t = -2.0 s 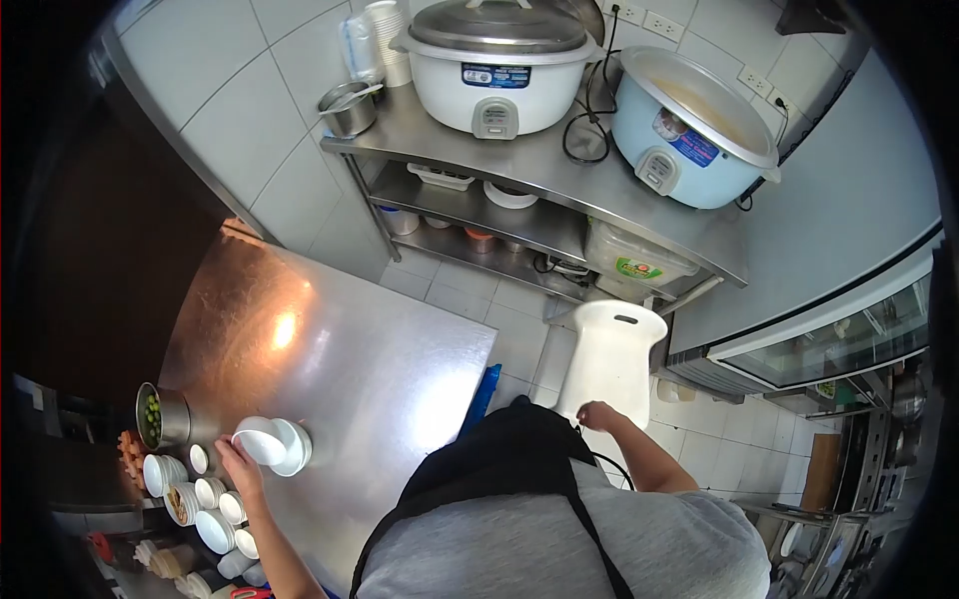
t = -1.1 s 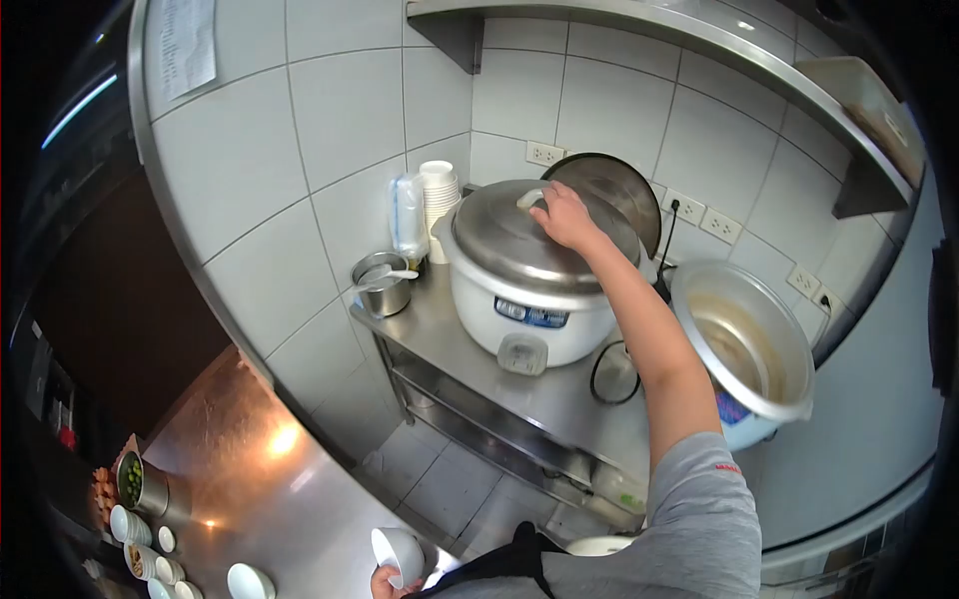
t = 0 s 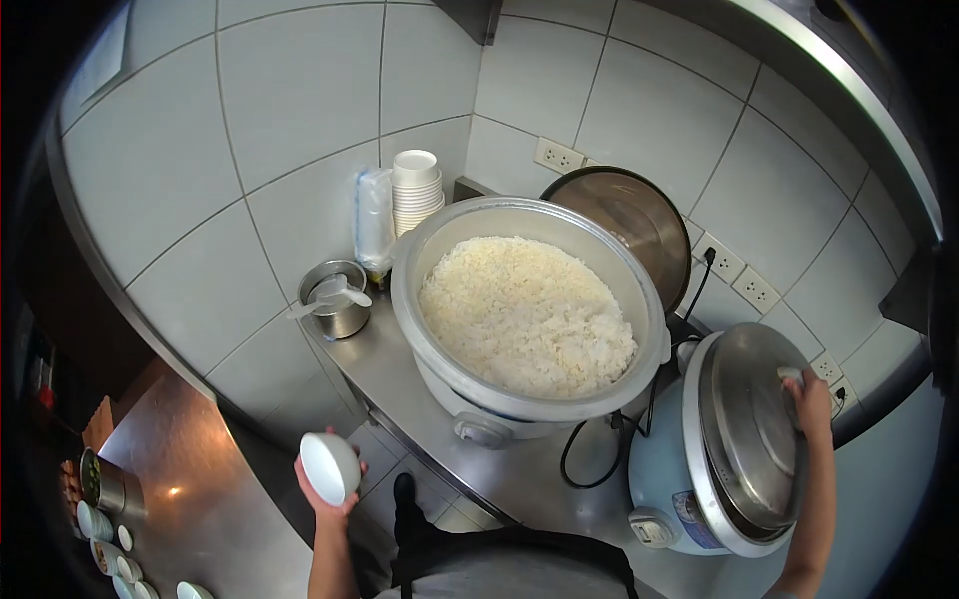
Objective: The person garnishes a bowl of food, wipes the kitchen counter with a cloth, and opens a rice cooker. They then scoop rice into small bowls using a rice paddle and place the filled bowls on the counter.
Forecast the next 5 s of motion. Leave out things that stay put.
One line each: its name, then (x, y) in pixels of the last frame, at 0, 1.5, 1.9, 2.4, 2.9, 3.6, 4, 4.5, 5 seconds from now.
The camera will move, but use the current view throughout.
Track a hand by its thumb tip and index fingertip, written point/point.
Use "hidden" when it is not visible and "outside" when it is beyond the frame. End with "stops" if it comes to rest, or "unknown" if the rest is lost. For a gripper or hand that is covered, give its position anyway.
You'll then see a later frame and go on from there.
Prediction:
small white bowl: (330, 467) (269, 392) (290, 380) (331, 352) (321, 333) (394, 220) (461, 207) (450, 173) (421, 165)
steel rice cooker lid: (757, 427) (752, 405) stops
translucent white rice paddle: (343, 291) (318, 273) (444, 155) (496, 232) (463, 277) (479, 342) (527, 212) (533, 217) (490, 257)
left hand: (299, 455)/(330, 435) (246, 373)/(285, 363) (264, 355)/(306, 349) (305, 323)/(354, 325) (295, 305)/(345, 303) (372, 174)/(408, 184) (448, 174)/(480, 193) (426, 148)/(465, 158) (392, 143)/(434, 147)
right hand: (789, 380)/(804, 383) (333, 272)/(336, 269) (465, 155)/(466, 158) (511, 235)/(509, 230) (486, 280)/(488, 275) (499, 340)/(503, 343) (551, 224)/(558, 229) (551, 223)/(549, 217) (474, 245)/(480, 245)

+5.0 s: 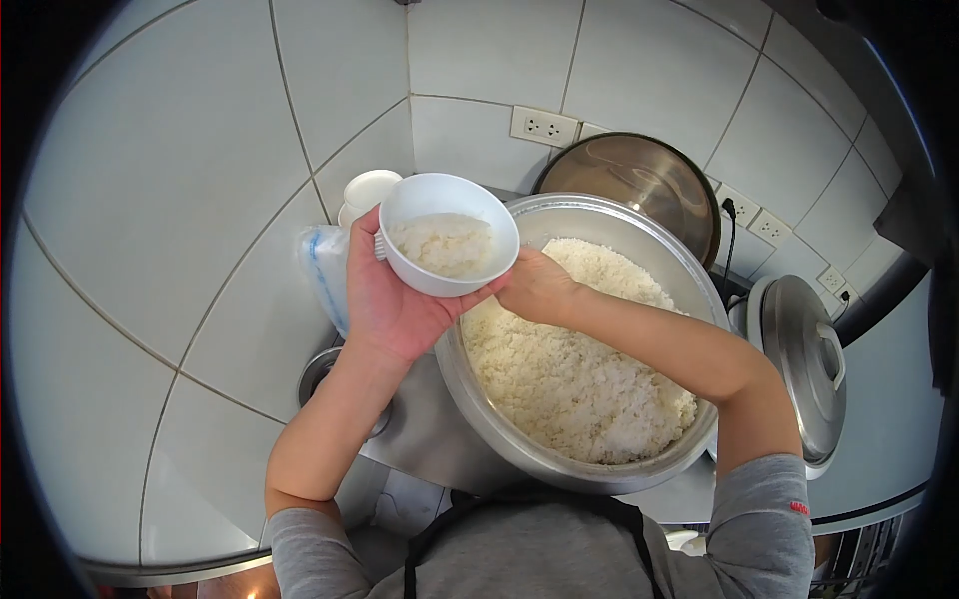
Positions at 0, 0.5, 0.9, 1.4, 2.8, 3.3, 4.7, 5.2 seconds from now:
small white bowl: (448, 235) (447, 283) (462, 309) (487, 323) (486, 300) (480, 312) (543, 291) (527, 305)
translucent white rice paddle: (553, 309) (521, 395) (536, 309) (529, 405) (576, 203) (569, 307) (561, 278) (560, 294)
left hand: (382, 211)/(451, 192) (367, 250)/(455, 227) (385, 271)/(473, 252) (409, 286)/(491, 264) (413, 261)/(494, 246) (409, 274)/(490, 256) (506, 253)/(553, 251) (469, 252)/(537, 250)
right hand: (511, 288)/(516, 284) (551, 381)/(543, 371) (564, 304)/(563, 297) (556, 403)/(560, 395) (615, 240)/(596, 229) (561, 338)/(563, 333) (630, 334)/(592, 292) (649, 330)/(618, 286)

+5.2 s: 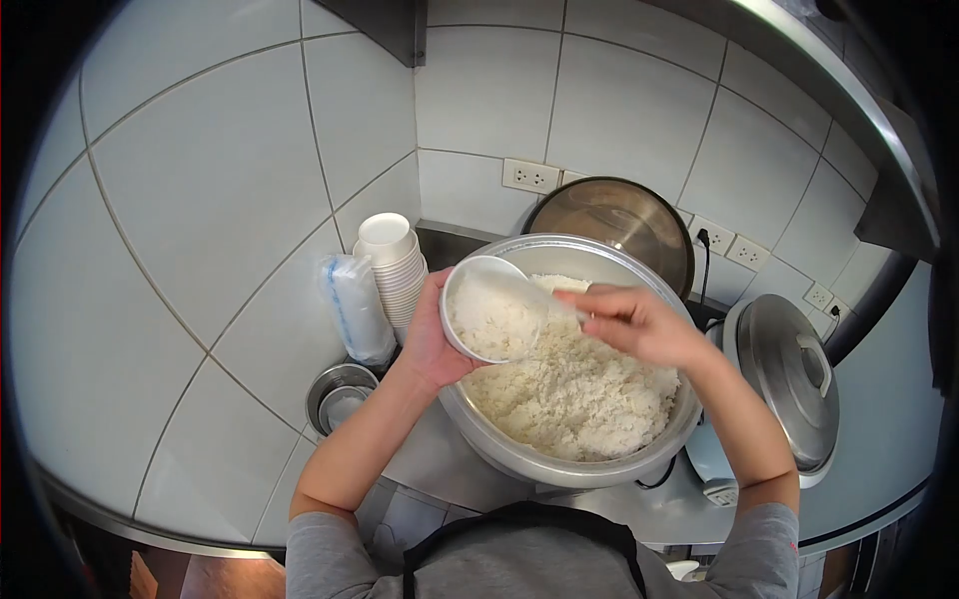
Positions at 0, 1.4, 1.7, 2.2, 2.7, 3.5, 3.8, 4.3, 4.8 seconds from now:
small white bowl: (491, 310) (483, 344) (504, 334) (520, 336) (477, 331) (420, 359) (412, 427) (444, 560) outside
translucent white rice paddle: (512, 297) (577, 340) (528, 314) (559, 309) (507, 350) (419, 379) (402, 428) outside outside
left hand: (447, 267)/(501, 268) (439, 314)/(496, 314) (469, 306)/(517, 300) (480, 305)/(538, 304) (420, 321)/(467, 295) (347, 372)/(377, 327) (342, 429)/(383, 399) outside/(436, 570) outside
right hand: (587, 324)/(559, 290) (609, 355)/(599, 347) (590, 352)/(564, 318) (612, 350)/(591, 306) (554, 400)/(548, 357) (491, 420)/(453, 380) (492, 443)/(432, 435) outside outside

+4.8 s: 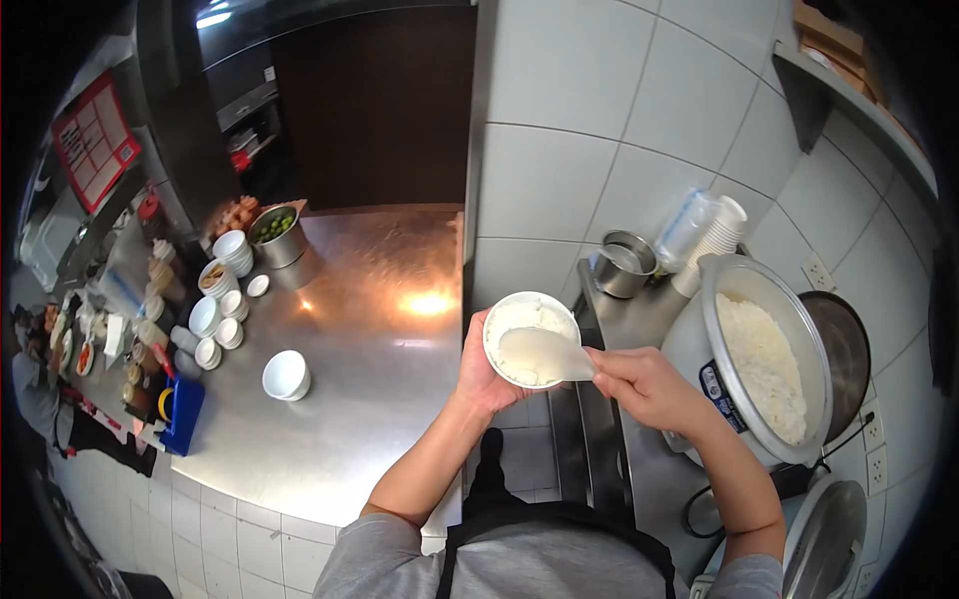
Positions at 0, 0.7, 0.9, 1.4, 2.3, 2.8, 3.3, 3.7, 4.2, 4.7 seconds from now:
small white bowl: (530, 340) (430, 372) (420, 376) (353, 347) (340, 331) (340, 331) (340, 331) (340, 331) hidden hidden
small white bowl: (286, 374) (286, 374) (286, 374) (286, 374) (284, 372) (269, 329) (481, 347) (558, 323) (624, 266) (650, 255)
translucent white rice paddle: (545, 356) (428, 353) (418, 342) (504, 353) (532, 383) (646, 349) (788, 326) (797, 338) (771, 339) (724, 320)
left hand: (490, 306)/(545, 306) (374, 358)/(420, 341) (367, 366)/(409, 348) (326, 350)/(327, 346) (260, 376)/(261, 375) (272, 346)/(254, 328) (449, 331)/(489, 319) (533, 298)/(573, 302) (613, 237)/(645, 247) (645, 219)/(679, 238)
right hand: (600, 378)/(575, 350) (470, 378)/(452, 357) (457, 366)/(443, 353) (527, 376)/(511, 366) (559, 410)/(552, 411) (689, 370)/(678, 365) (804, 330)/(802, 332) (802, 343)/(803, 347) (781, 340)/(780, 345) (743, 332)/(744, 334)

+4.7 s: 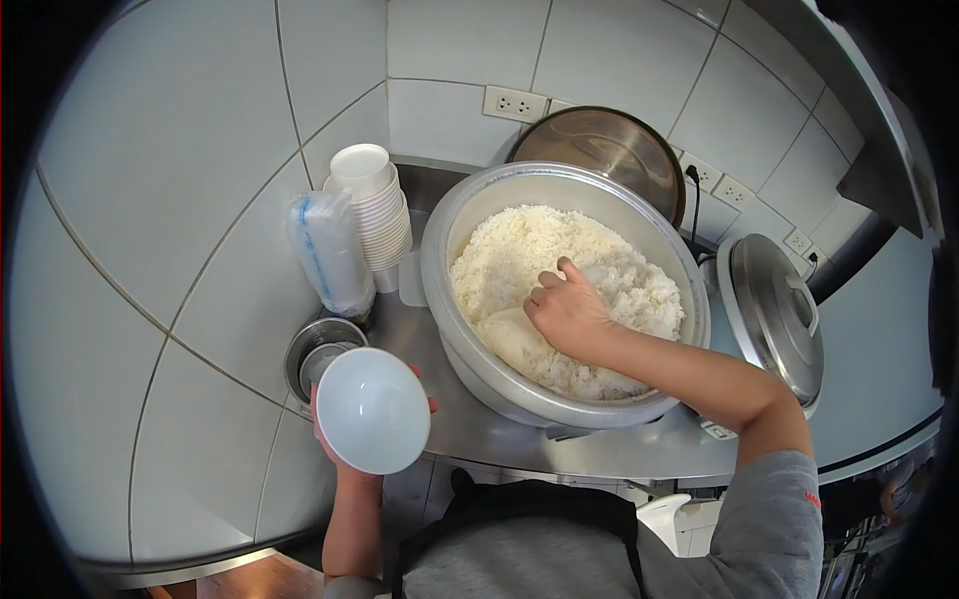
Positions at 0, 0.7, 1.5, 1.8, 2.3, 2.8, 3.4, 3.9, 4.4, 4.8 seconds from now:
small white bowl: (373, 410) (490, 268) (486, 205) (486, 203) (515, 227) (519, 280) (523, 256) (471, 220) (477, 229) (533, 248)
translucent white rice paddle: (512, 328) (587, 270) (554, 207) (549, 240) (515, 315) (579, 347) (538, 251) (528, 229) (497, 296) (549, 363)
left hand: (311, 385)/(371, 351) (455, 226)/(494, 235) (438, 181)/(491, 180) (432, 176)/(488, 176) (454, 192)/(518, 190) (462, 228)/(526, 232) (482, 211)/(525, 219) (414, 177)/(472, 183) (418, 183)/(477, 186) (477, 190)/(537, 201)
right hand: (548, 316)/(550, 315) (622, 283)/(623, 281) (577, 208)/(577, 208) (568, 238)/(567, 239) (548, 313)/(548, 317) (612, 343)/(619, 346) (598, 288)/(567, 256) (558, 229)/(553, 228) (530, 293)/(527, 296) (573, 348)/(571, 350)

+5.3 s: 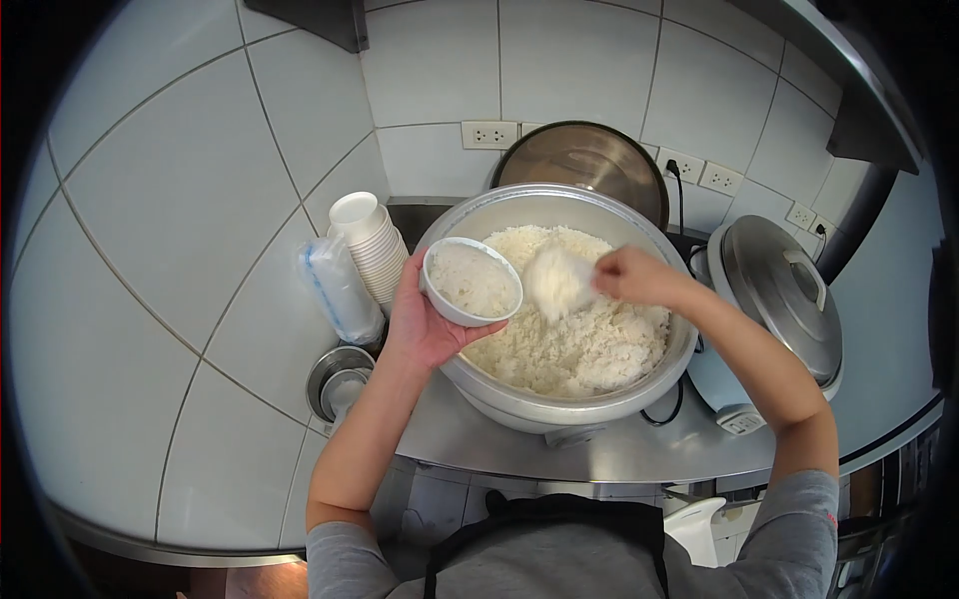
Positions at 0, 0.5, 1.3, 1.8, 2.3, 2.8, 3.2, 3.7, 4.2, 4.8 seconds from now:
small white bowl: (470, 282) (482, 276) (441, 300) (431, 393) (453, 582) outside outside outside outside hidden
small white bowl: hidden hidden hidden hidden outside outside outside outside outside (325, 598)
translucent white rice paddle: (560, 282) (485, 262) (518, 259) (443, 393) outside outside outside outside (536, 336) (589, 205)
left hand: (422, 247)/(472, 249) (434, 243)/(481, 246) (373, 274)/(430, 255) (351, 408)/(411, 358) outside/(418, 573) outside outside outside outside outside/(296, 559)
right hand: (597, 285)/(597, 289) (543, 305)/(509, 269) (550, 317)/(526, 271) (532, 400)/(491, 385) (571, 590)/(524, 598) outside outside outside (613, 338)/(605, 355) (595, 212)/(598, 213)

